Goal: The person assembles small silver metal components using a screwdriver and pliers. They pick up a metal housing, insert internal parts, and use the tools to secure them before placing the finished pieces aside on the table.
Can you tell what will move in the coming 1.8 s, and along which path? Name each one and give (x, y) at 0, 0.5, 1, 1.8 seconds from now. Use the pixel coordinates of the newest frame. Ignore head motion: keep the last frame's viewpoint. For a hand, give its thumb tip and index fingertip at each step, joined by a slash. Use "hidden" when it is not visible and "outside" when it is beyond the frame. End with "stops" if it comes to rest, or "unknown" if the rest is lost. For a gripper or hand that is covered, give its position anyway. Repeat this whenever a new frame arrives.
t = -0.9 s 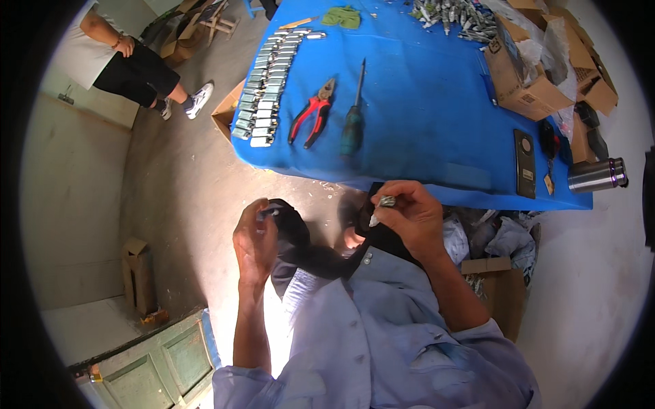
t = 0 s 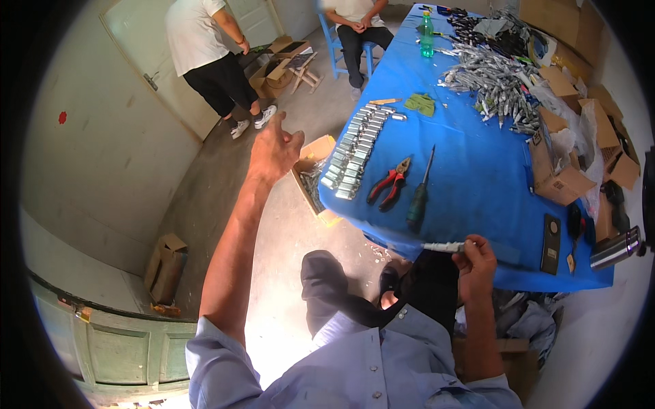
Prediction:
silver-white slender component: (445, 246) (436, 213) (419, 226) (423, 229)
left hand: (296, 133)/(282, 116) (403, 222)/(393, 208) (421, 224)/(421, 222) (415, 233)/(421, 215)
right hand: (469, 241)/(469, 237) (461, 218)/(461, 213) (424, 238)/(424, 224) (425, 238)/(423, 225)

